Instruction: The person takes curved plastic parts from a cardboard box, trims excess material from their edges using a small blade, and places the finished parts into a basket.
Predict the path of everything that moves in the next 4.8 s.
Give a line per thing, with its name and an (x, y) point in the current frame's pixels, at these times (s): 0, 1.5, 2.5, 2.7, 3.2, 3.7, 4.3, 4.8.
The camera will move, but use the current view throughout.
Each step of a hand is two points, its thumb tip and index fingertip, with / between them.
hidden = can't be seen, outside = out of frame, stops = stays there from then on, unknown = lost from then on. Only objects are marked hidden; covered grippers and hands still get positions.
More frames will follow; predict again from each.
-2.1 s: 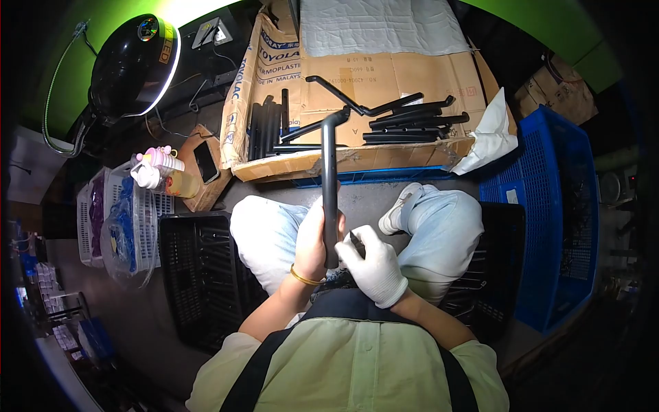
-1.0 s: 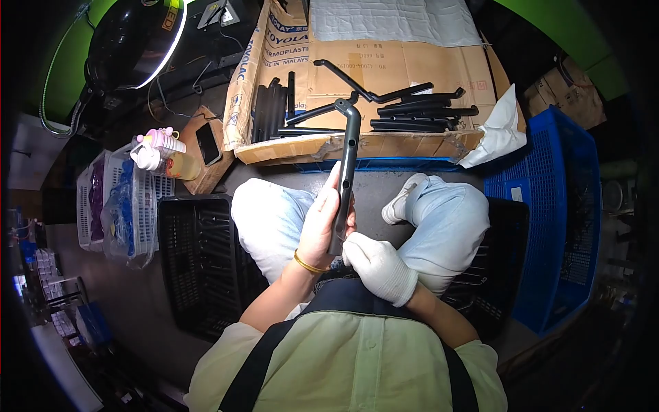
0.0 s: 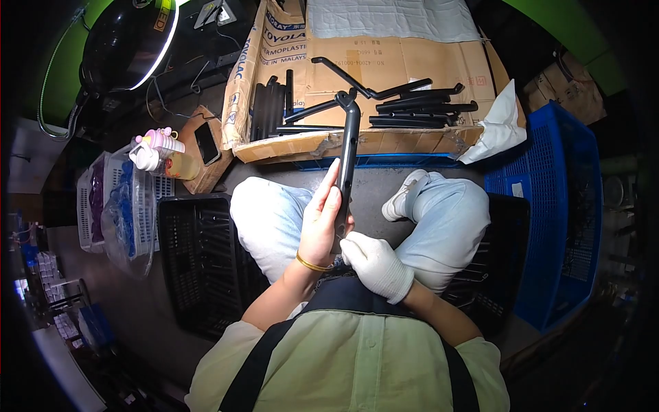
curved black plastic handle: (346, 170) (335, 257) (343, 253) (343, 241) (359, 215) (341, 213) (328, 207) (333, 215)
small trimming blade: (341, 238) (370, 205) (395, 196) (400, 195) (377, 207) (349, 222) (388, 202) (364, 196)
left hand: (337, 188)/(336, 166) (349, 234)/(362, 214) (358, 234)/(368, 222) (354, 227)/(366, 216) (345, 209)/(360, 201) (340, 228)/(339, 225) (316, 234)/(322, 231) (301, 214)/(324, 214)
right hand: (344, 252)/(341, 247) (359, 209)/(357, 211) (397, 212)/(396, 215) (396, 208)/(392, 206) (356, 216)/(356, 201) (354, 236)/(349, 246) (380, 207)/(376, 222) (347, 207)/(348, 208)

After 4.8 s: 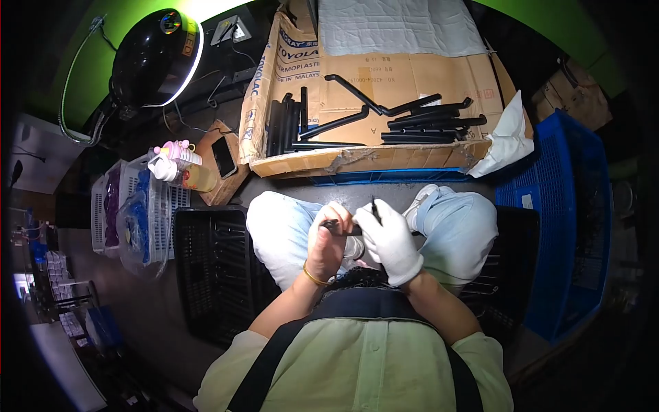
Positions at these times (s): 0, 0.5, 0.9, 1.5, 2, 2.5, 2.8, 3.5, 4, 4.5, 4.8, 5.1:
curved black plastic handle: (345, 228) (347, 235) (355, 230) (225, 251) hidden hidden hidden hidden hidden hidden hidden hidden
small trimming blade: (375, 210) (377, 225) (378, 235) (380, 249) (378, 249) (383, 237) (393, 226) (350, 223) (348, 230) stops
curved black plastic handle: (336, 124) (336, 124) (336, 124) (336, 124) (336, 124) (342, 122) (344, 128) (352, 163) (358, 163) (351, 163) stops
left hand: (315, 226)/(337, 227) (301, 185)/(326, 201) (318, 185)/(348, 193) (224, 249)/(218, 244) (231, 227)/(221, 225) (316, 124)/(317, 115) (321, 127)/(322, 122) (334, 175)/(352, 175) (340, 186)/(355, 171) (337, 183)/(356, 183) stops
right hand: (358, 220)/(359, 221) (353, 273)/(375, 271) (359, 271)/(380, 270) (366, 249)/(371, 249) (365, 249)/(372, 249) (385, 244)/(385, 236) (397, 231)/(395, 227) (354, 233)/(353, 235) (352, 248)/(351, 240) stops

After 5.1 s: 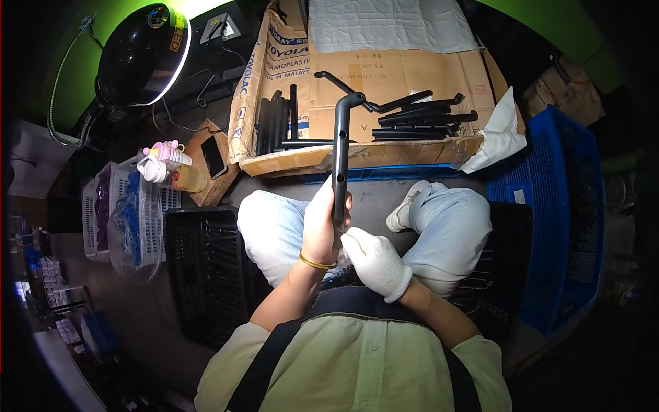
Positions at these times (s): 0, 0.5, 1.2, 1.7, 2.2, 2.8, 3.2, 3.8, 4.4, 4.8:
small trimming blade: (341, 233) hidden hidden hidden hidden (356, 246) (354, 246) (354, 248) (367, 252) (365, 249)
curved black plastic handle: (340, 165) (344, 173) (394, 194) (391, 192) (374, 180) (353, 187) (355, 187) (359, 187) (342, 191) (349, 184)
left hand: (327, 186)/(348, 184) (330, 187)/(351, 185) (370, 231)/(390, 217) (367, 252)/(386, 223) (366, 219)/(372, 201) (342, 203)/(361, 191) (342, 204)/(363, 191) (348, 212)/(362, 196) (337, 202)/(348, 186) (352, 213)/(355, 193)
right hand: (345, 247)/(343, 244) (355, 237)/(353, 242) (391, 182)/(393, 193) (386, 180)/(389, 193) (371, 194)/(382, 196) (364, 249)/(364, 252) (361, 253)/(363, 254) (360, 261)/(356, 255) (350, 256)/(365, 246) (357, 254)/(362, 249)

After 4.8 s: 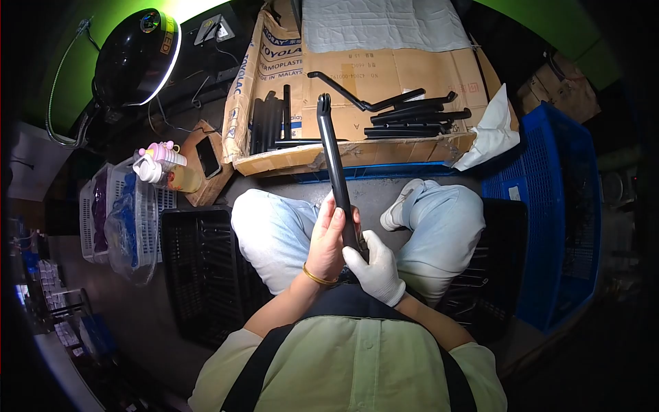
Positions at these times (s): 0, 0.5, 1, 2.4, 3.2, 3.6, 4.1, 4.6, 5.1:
small trimming blade: (355, 245) (354, 241) (339, 245) hidden (355, 228) (356, 231) (367, 214) (353, 212) (342, 224)
curved black plastic handle: (338, 180) (334, 177) (345, 186) (349, 213) (334, 247) (336, 246) (332, 242) (336, 227) (328, 225)
left hand: (340, 208)/(344, 190) (321, 197)/(339, 182) (332, 205)/(338, 181) (330, 232)/(348, 217) (348, 227)/(355, 226) (350, 228)/(357, 228) (342, 226)/(352, 233) (323, 211)/(334, 214) (333, 228)/(332, 229)
right hand: (347, 250)/(352, 245) (354, 249)/(349, 249) (345, 256)/(346, 256) (412, 190)/(408, 178) (363, 235)/(360, 237) (363, 237)/(362, 241) (371, 224)/(368, 232) (357, 219)/(349, 228) (346, 238)/(344, 240)

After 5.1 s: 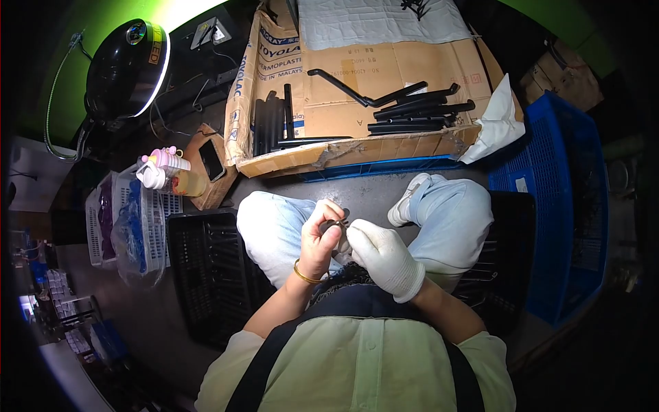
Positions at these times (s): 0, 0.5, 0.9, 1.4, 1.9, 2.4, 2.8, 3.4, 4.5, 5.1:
small trimming blade: (347, 225) (348, 216) (349, 209) hidden hidden hidden hidden (447, 135) (417, 144) (413, 142)
curved black plastic handle: (334, 226) (330, 218) (331, 224) (325, 237) (432, 215) hidden hidden hidden hidden hidden
curved black plastic handle: (338, 85) (338, 85) (338, 85) (338, 85) (338, 85) (338, 85) (338, 85) (333, 88) (348, 89) (353, 88)
curved black plastic handle: (399, 93) (399, 93) (399, 93) (399, 93) (399, 93) (399, 93) (399, 93) (401, 92) (365, 70) (368, 62)
bunch of black plastic handles: (406, 126) (406, 126) (406, 126) (406, 126) (406, 126) (406, 126) (406, 126) (406, 126) (406, 126) (419, 127)
left hand: (339, 229)/(338, 229) (333, 246)/(329, 239) (319, 228)/(330, 230) (272, 188)/(309, 197) (370, 217)/(383, 220) (386, 195)/(391, 199) (366, 112)/(363, 108) (370, 117)/(370, 104) (350, 101)/(331, 84) (406, 141)/(397, 124)
right hand: (352, 239)/(350, 241) (365, 225)/(365, 241) (337, 220)/(336, 216) (341, 279)/(361, 271) (425, 232)/(429, 237) (474, 228)/(472, 235) (535, 181)/(528, 177) (447, 142)/(439, 143) (416, 148)/(419, 152) (413, 148)/(418, 153)

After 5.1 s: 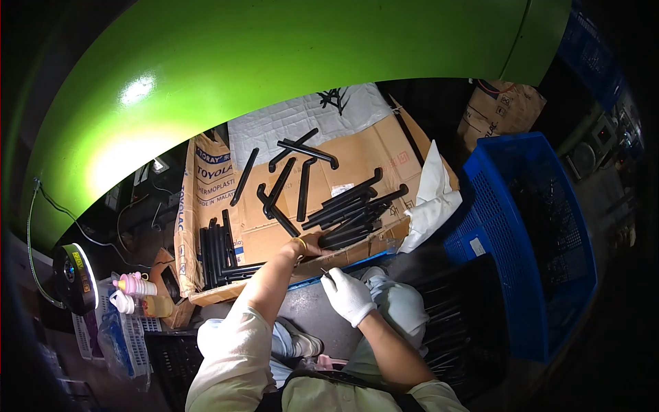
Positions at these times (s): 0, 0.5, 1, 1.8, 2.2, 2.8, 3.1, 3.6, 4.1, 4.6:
small trimming blade: (324, 272) (328, 268) (327, 275) (319, 283) (325, 290) (357, 276) (358, 275) (358, 270) (351, 268) (345, 271)
curved black plastic handle: (278, 213) (278, 213) (278, 213) (299, 203) (310, 202) stops
curved black plastic handle: (280, 184) (280, 184) (280, 184) (301, 175) (308, 180) (300, 191) stops
bunch of black plastic handles: (347, 236) (343, 233) (210, 243) (217, 242) (217, 242) (217, 242) (217, 242) (217, 242) (217, 242) hidden
bunch of black plastic handles: (348, 204) (348, 204) (348, 204) (348, 204) (348, 204) (363, 196) (367, 200) (359, 197) (198, 230) (214, 244)
left hand: (333, 255)/(327, 236) (321, 253)/(318, 231) (222, 261)/(202, 259) (301, 201)/(289, 189) (310, 201)/(298, 187) (349, 222)/(349, 186) (350, 219)/(349, 190) (340, 216)/(336, 202) (211, 255)/(198, 252) (275, 242)/(267, 220)
right hand: (324, 278)/(332, 279) (328, 274)/(333, 274) (323, 279)/(330, 279) (318, 287)/(322, 286) (326, 291)/(328, 289) (351, 275)/(345, 272) (350, 274)/(346, 272) (351, 267)/(346, 266) (343, 267)/(337, 269) (338, 269)/(335, 269)

